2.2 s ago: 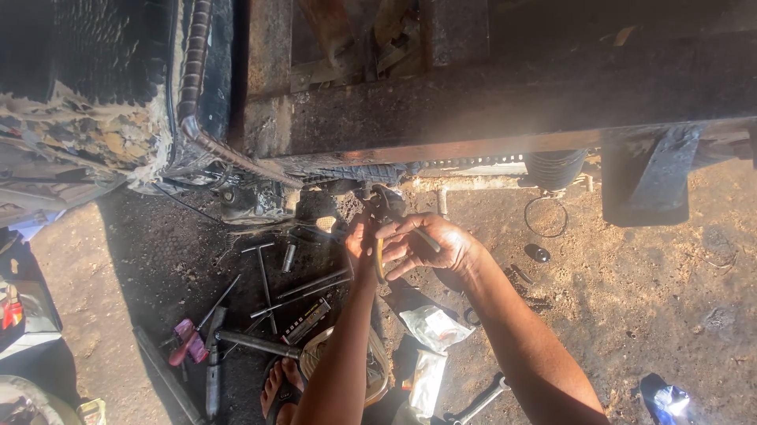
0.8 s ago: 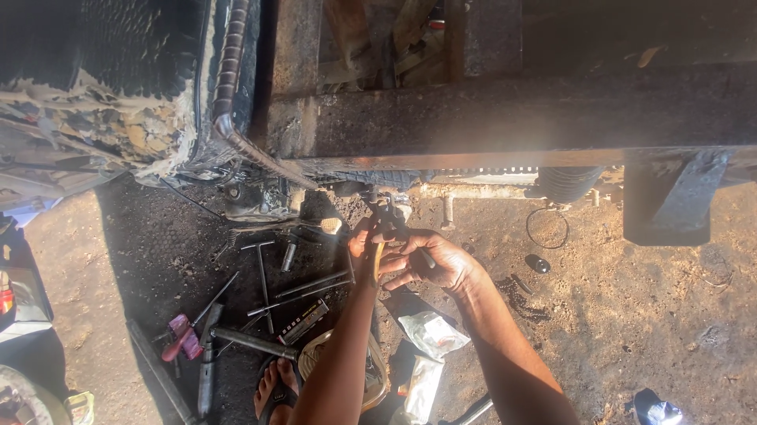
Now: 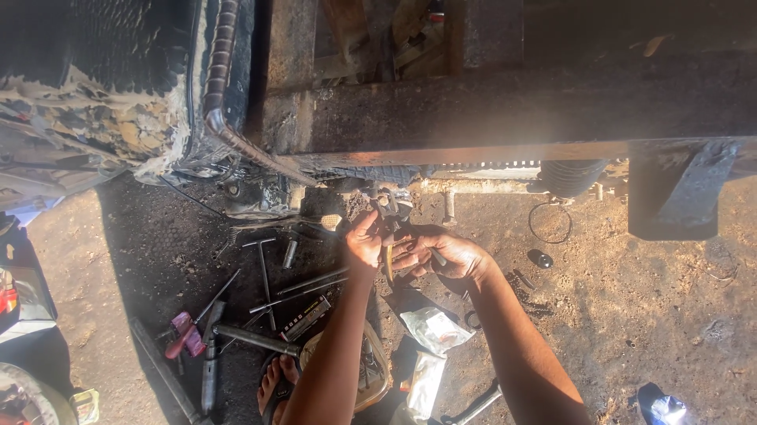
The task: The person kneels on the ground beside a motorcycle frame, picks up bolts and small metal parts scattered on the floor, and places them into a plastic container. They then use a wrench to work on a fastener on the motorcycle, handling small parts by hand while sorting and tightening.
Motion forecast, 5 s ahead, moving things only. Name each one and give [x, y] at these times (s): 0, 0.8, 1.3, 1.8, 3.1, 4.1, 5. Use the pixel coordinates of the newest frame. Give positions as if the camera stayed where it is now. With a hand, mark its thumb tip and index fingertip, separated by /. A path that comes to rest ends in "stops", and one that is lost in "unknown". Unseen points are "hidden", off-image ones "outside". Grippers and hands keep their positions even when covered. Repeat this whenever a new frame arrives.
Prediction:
left hand: [382, 233]/[375, 212] [388, 237]/[406, 239] [385, 280]/[373, 262] [383, 274]/[371, 268] [381, 241]/[389, 239] [379, 246]/[392, 242] [388, 242]/[397, 238]
right hand: [412, 244]/[394, 247] [424, 247]/[405, 258] [399, 255]/[379, 243] [395, 254]/[377, 241] [397, 244]/[383, 246] [400, 237]/[387, 245] [397, 236]/[385, 245]

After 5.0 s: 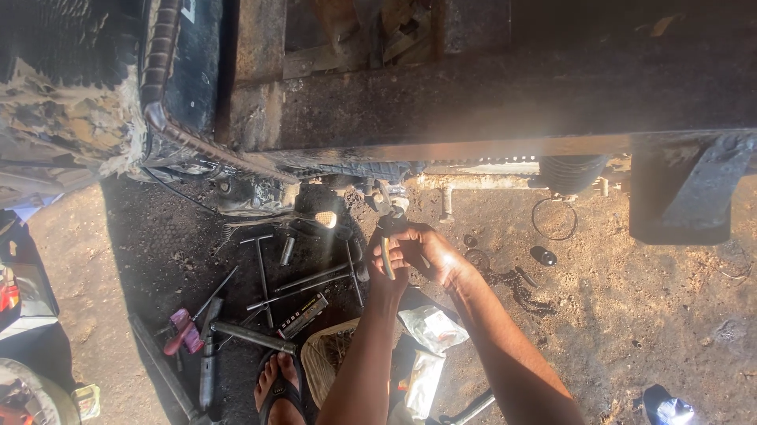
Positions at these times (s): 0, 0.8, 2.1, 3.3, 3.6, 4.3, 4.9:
left hand: [389, 240]/[399, 236] [393, 202]/[358, 198] [393, 200]/[373, 192] [375, 225]/[367, 199] [368, 206]/[366, 192] [372, 220]/[364, 209] [361, 221]/[384, 226]

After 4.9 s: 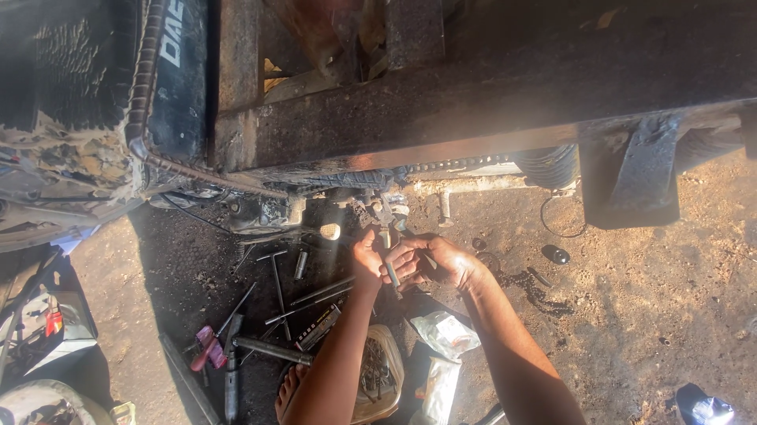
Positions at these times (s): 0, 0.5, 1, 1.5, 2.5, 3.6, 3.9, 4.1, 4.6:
left hand: [371, 233]/[394, 236] [381, 240]/[385, 241] [375, 236]/[380, 238] [364, 236]/[375, 226] [379, 239]/[383, 243] [403, 229]/[401, 242] [370, 235]/[381, 245] [383, 240]/[388, 236] [395, 240]/[394, 233]
right hand: [404, 239]/[388, 263] [400, 241]/[377, 260] [393, 236]/[367, 255] [397, 241]/[377, 259] [393, 244]/[374, 259] [400, 246]/[388, 254] [395, 250]/[382, 258] [394, 246]/[386, 250] [405, 254]/[392, 264]

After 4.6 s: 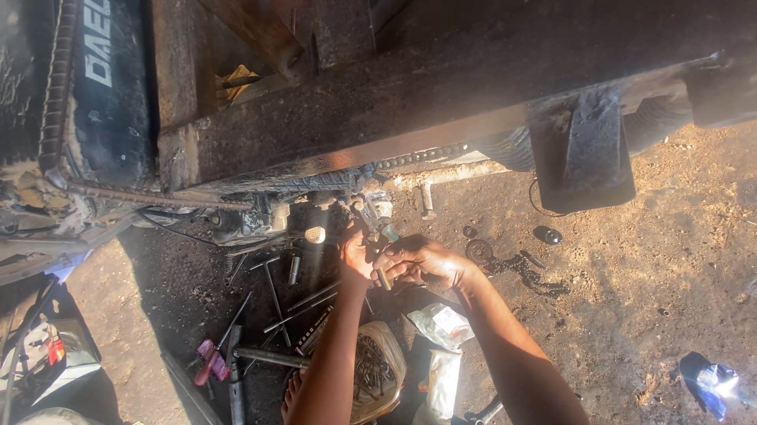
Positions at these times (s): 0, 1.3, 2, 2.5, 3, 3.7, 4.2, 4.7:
pliers with yellow and green handles: [378, 240] [389, 240] [369, 243] [365, 238] [369, 236] [370, 240] [364, 243] [363, 241]
left hand: [382, 239]/[381, 232] [360, 236]/[350, 223] [341, 239]/[335, 225] [335, 235]/[337, 225] [329, 241]/[336, 237] [337, 264]/[340, 259] [335, 275]/[350, 255] [345, 259]/[362, 248]
right hand: [390, 253]/[379, 264] [403, 264]/[392, 271] [382, 269]/[366, 276] [376, 258]/[355, 259] [376, 258]/[357, 256] [376, 265]/[351, 258] [372, 263]/[349, 259] [368, 265]/[350, 256]

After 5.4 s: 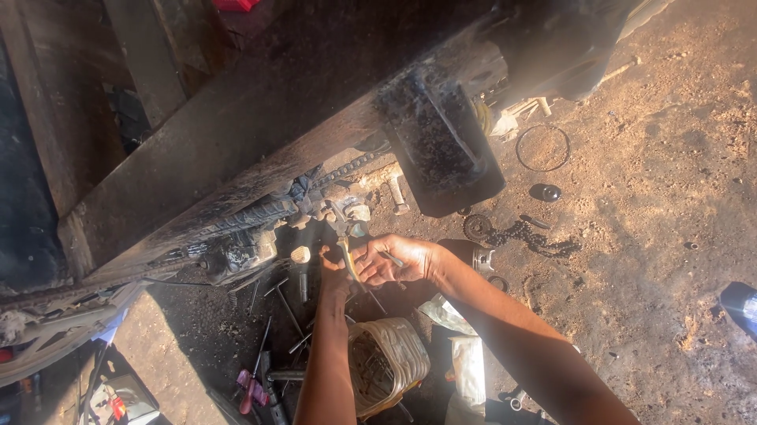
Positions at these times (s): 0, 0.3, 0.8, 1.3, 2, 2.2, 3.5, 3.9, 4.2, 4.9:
pliers with yellow and green handles: [351, 240] [352, 243] [350, 243] [356, 239] [381, 240] [392, 244] [374, 246] [368, 247] [364, 246] [343, 255]
left hand: [335, 247]/[361, 246] [335, 251]/[347, 248] [336, 246]/[349, 245] [336, 236]/[352, 237] [355, 239]/[355, 231] [354, 238]/[354, 230] [356, 238]/[351, 232] [354, 242]/[345, 230] [353, 243]/[346, 233] [335, 260]/[344, 244]
right hand: [365, 258]/[342, 266] [361, 264]/[348, 264] [363, 261]/[350, 261] [376, 246]/[356, 264] [409, 256]/[395, 253] [416, 262]/[407, 254] [394, 258]/[380, 252] [386, 253]/[369, 252] [382, 255]/[364, 261] [344, 267]/[340, 267]

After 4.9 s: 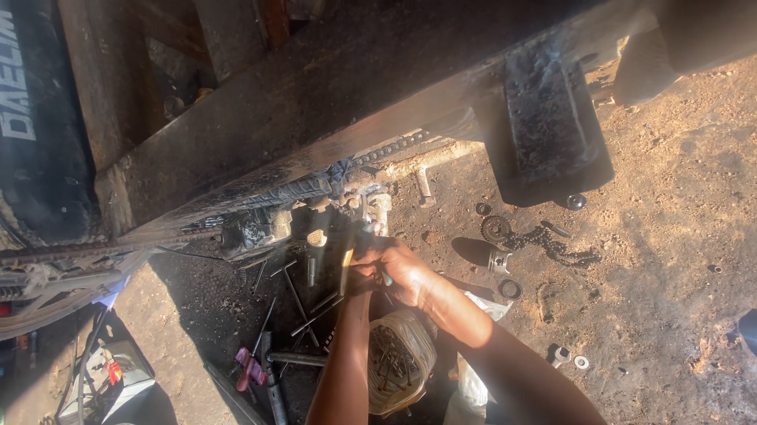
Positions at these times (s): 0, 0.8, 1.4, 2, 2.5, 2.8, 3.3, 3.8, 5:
pliers with yellow and green handles: [360, 244] [377, 232] [377, 223] [380, 226] [376, 234] [373, 231] [364, 240] [366, 241] [371, 241]
left hand: [346, 249]/[355, 233] [387, 248]/[388, 234] [388, 233]/[389, 225] [365, 235]/[375, 231] [367, 250]/[367, 244] [346, 242]/[350, 235] [336, 259]/[337, 252] [354, 242]/[365, 231] [356, 243]/[355, 250]
right hand: [360, 256]/[355, 257] [389, 238]/[374, 252] [387, 233]/[375, 239] [383, 233]/[373, 250] [372, 255]/[365, 260] [369, 248]/[361, 256] [365, 258]/[357, 254] [373, 247]/[361, 252] [381, 249]/[361, 253]

